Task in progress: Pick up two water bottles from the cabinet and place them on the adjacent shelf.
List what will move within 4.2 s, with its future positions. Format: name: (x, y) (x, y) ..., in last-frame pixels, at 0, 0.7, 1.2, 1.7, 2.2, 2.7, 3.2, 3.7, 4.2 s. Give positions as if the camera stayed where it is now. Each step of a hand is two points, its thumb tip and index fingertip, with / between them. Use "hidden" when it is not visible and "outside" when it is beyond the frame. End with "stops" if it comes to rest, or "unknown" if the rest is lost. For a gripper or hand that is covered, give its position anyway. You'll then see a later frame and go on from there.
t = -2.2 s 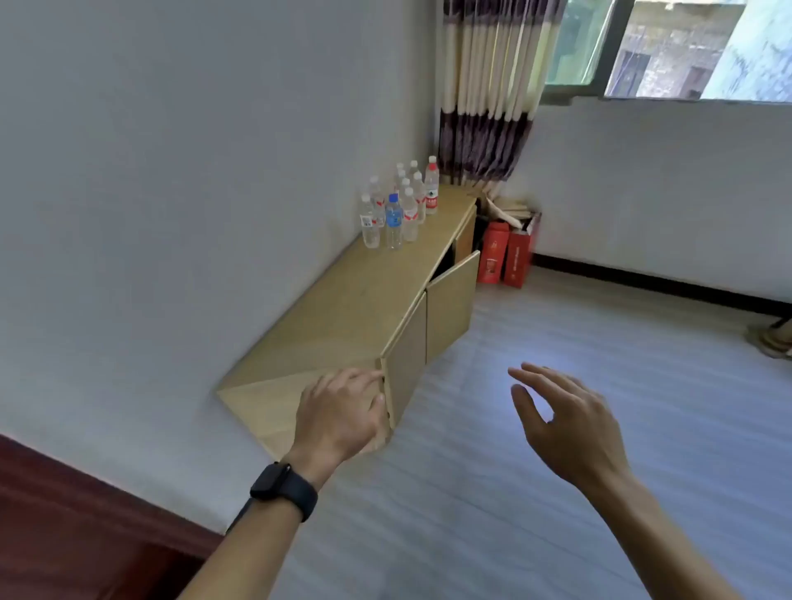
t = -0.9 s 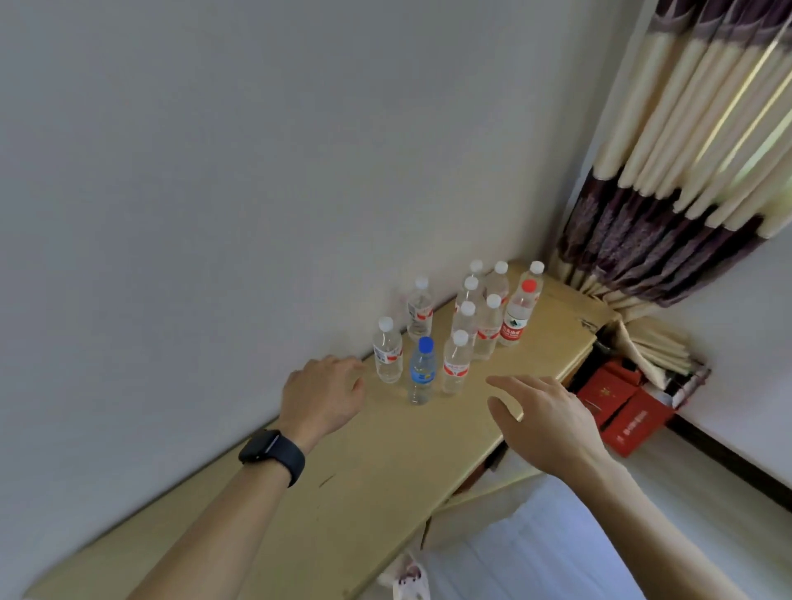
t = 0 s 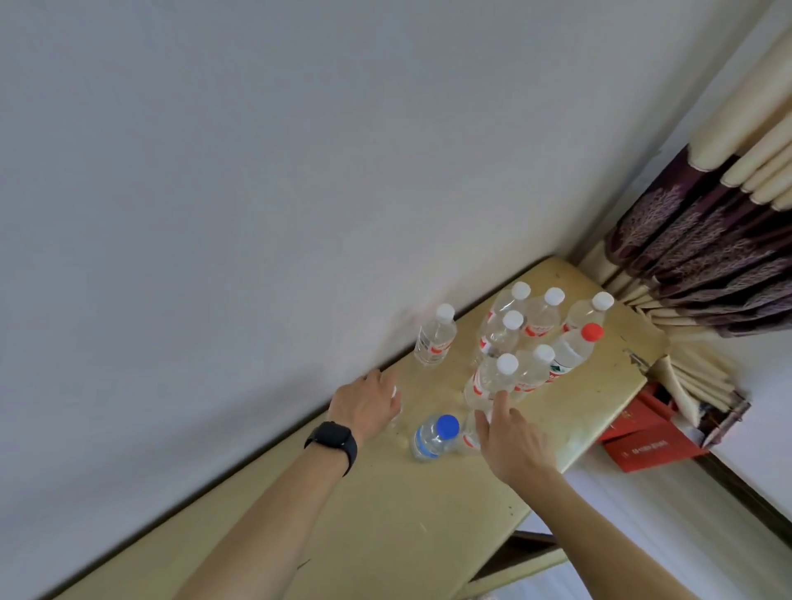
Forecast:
clear water bottle with white cap: (391, 406) (616, 453) outside hidden hidden hidden hidden hidden hidden
clear water bottle with white cap: (476, 428) outside hidden hidden hidden hidden hidden hidden hidden
left hand: (397, 387)/(388, 373) (738, 437)/(691, 414) unknown
right hand: (478, 410)/(497, 394) outside unknown

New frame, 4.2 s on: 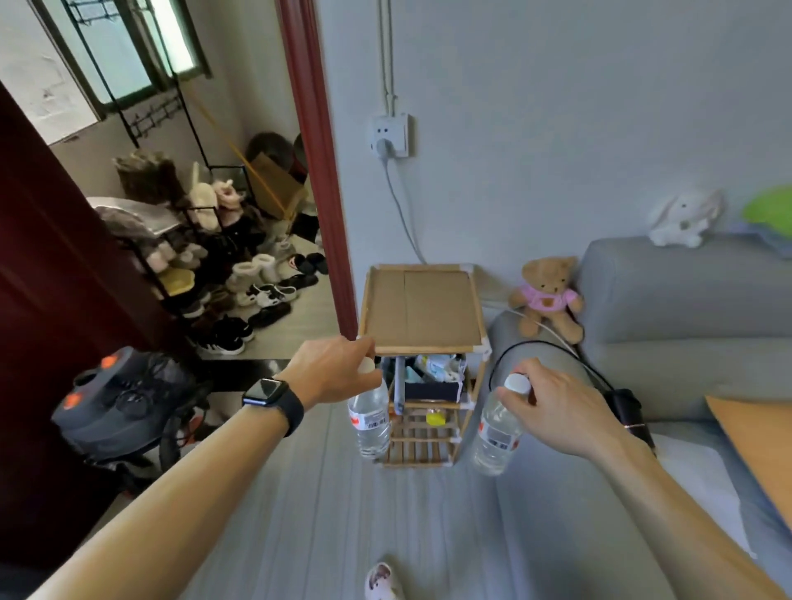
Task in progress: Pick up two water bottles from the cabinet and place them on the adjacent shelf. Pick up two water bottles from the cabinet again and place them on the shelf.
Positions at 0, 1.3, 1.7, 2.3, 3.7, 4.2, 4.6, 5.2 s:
clear water bottle with white cap: (369, 414) (438, 251) (438, 256) (442, 251) (439, 250) (439, 253) (439, 253) hidden
clear water bottle with white cap: (500, 427) (459, 250) (462, 253) (465, 253) (463, 249) (463, 251) (463, 251) hidden
left hand: (379, 366)/(363, 356) (446, 230)/(442, 221) (451, 254)/(433, 235) (451, 245)/(445, 229) (450, 245)/(437, 228) (428, 264)/(421, 255) (366, 300)/(366, 300) outside
right hand: (500, 385)/(520, 384) (453, 225)/(469, 231) (455, 255)/(463, 235) (459, 247)/(470, 237) (456, 244)/(462, 234) (469, 265)/(469, 264) (413, 274)/(404, 272) (185, 411)/(157, 423)

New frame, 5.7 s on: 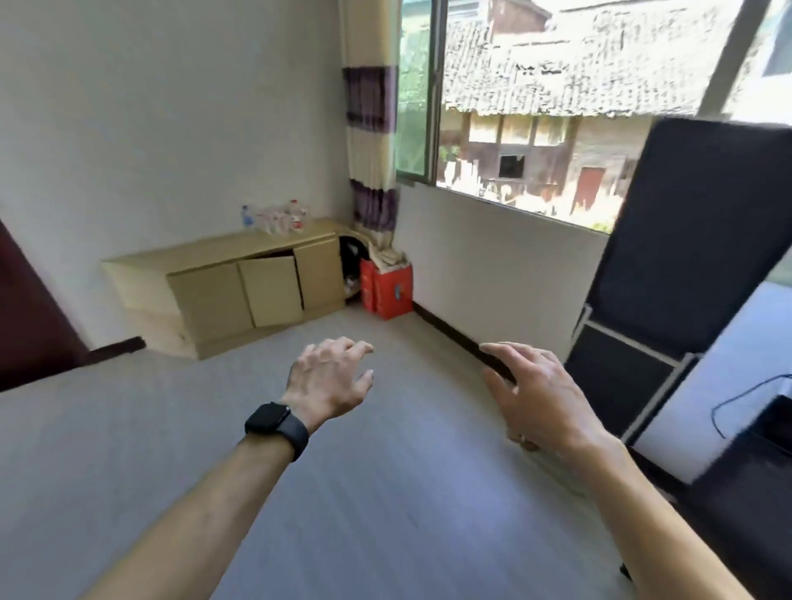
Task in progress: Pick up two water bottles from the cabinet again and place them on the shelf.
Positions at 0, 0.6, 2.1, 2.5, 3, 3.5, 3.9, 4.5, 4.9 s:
clear water bottle with white cap: hidden hidden (269, 219) (269, 219) (269, 219) (270, 219) (269, 219) (293, 216) (322, 228)
clear water bottle with white cap: hidden hidden (279, 218) (279, 218) (279, 218) (277, 217) (279, 218) (307, 222) (322, 238)
left hand: (372, 369)/(372, 345) (282, 256)/(281, 246) (254, 192)/(253, 192) (254, 201)/(254, 202) (266, 207)/(266, 206) (267, 206)/(267, 205) (267, 205)/(265, 206) (292, 201)/(293, 203) (319, 212)/(323, 212)
right hand: (485, 368)/(480, 342) (345, 236)/(343, 226) (294, 185)/(291, 184) (285, 194)/(282, 193) (283, 203)/(283, 203) (272, 204)/(274, 206) (274, 204)/(279, 205) (305, 204)/(309, 206) (320, 215)/(320, 218)

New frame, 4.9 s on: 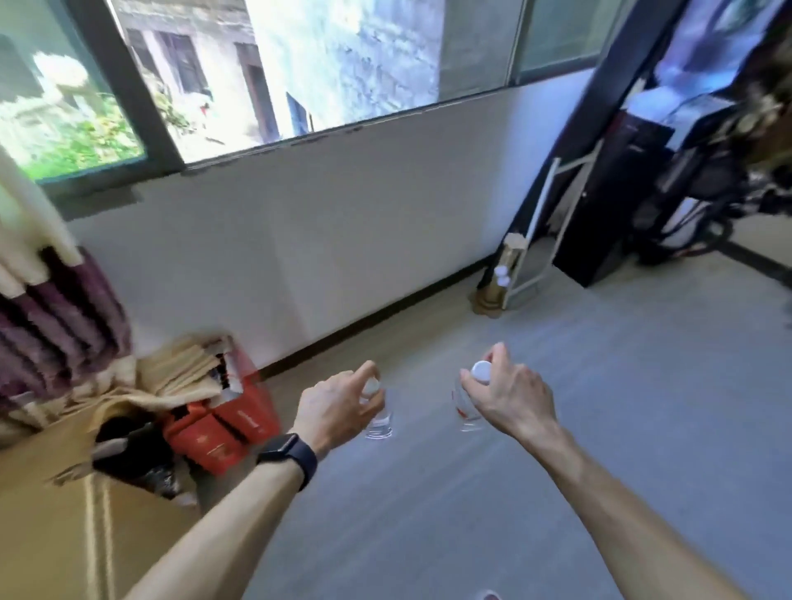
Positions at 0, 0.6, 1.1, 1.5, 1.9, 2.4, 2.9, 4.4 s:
clear water bottle with white cap: (376, 411) (718, 284) outside outside outside outside outside outside
clear water bottle with white cap: (471, 398) outside outside outside outside outside outside outside
left hand: (387, 386)/(376, 376) (781, 237)/(758, 227) outside outside outside outside outside outside
right hand: (464, 367)/(491, 364) outside outside outside outside outside outside outside

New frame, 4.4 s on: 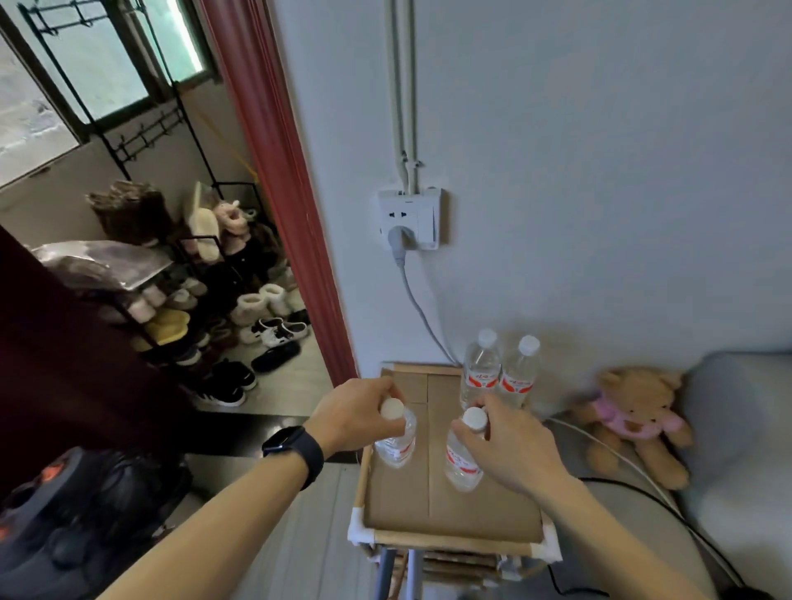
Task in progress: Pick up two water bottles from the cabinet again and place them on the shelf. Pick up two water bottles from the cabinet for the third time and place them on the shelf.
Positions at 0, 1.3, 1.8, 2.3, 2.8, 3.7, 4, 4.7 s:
clear water bottle with white cap: (395, 435) (404, 368) (407, 363) (414, 365) (414, 364) (416, 366) (415, 364) (413, 373)
clear water bottle with white cap: (467, 452) (437, 367) (442, 364) (445, 366) (445, 366) (444, 365) (445, 362) (443, 371)
left hand: (404, 420)/(400, 403) (415, 354)/(408, 340) (418, 349)/(411, 334) (425, 352)/(420, 335) (425, 351)/(417, 337) (425, 358)/(416, 337) (420, 360)/(412, 327) (384, 461)/(381, 453)
right hand: (453, 417)/(469, 413) (433, 347)/(447, 335) (441, 339)/(452, 334) (441, 341)/(453, 337) (442, 342)/(452, 338) (443, 341)/(451, 331) (449, 337)/(454, 320) (470, 478)/(465, 472)

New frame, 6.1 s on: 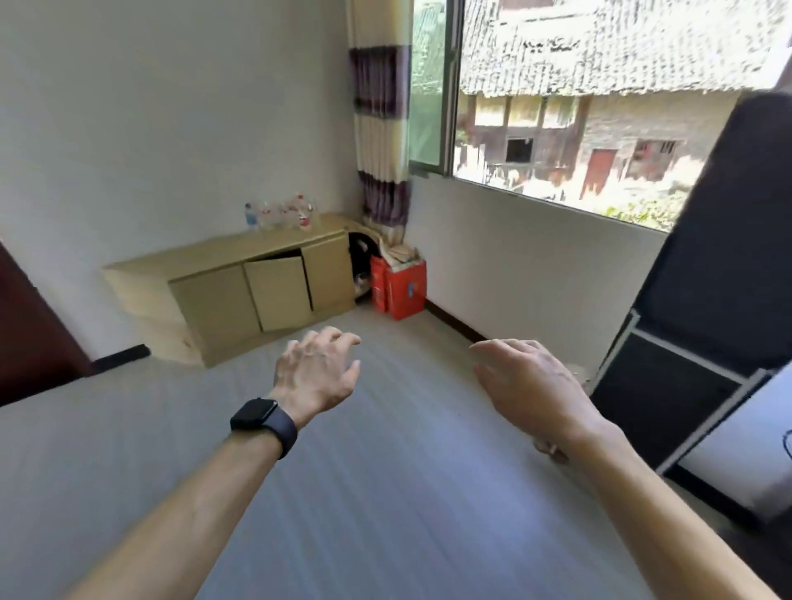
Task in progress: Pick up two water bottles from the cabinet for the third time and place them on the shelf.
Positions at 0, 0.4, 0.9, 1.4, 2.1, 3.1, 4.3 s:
clear water bottle with white cap: hidden hidden (284, 213) (284, 213) (284, 213) (284, 213) (304, 210)
left hand: (358, 359)/(356, 336) (323, 285)/(323, 272) (290, 234)/(284, 223) (273, 223)/(271, 219) (270, 194)/(267, 195) (280, 192)/(277, 189) (302, 194)/(300, 193)
right hand: (477, 363)/(469, 346) (397, 270)/(393, 262) (342, 222)/(338, 214) (324, 204)/(324, 200) (313, 184)/(313, 182) (304, 184)/(309, 183) (321, 193)/(326, 193)

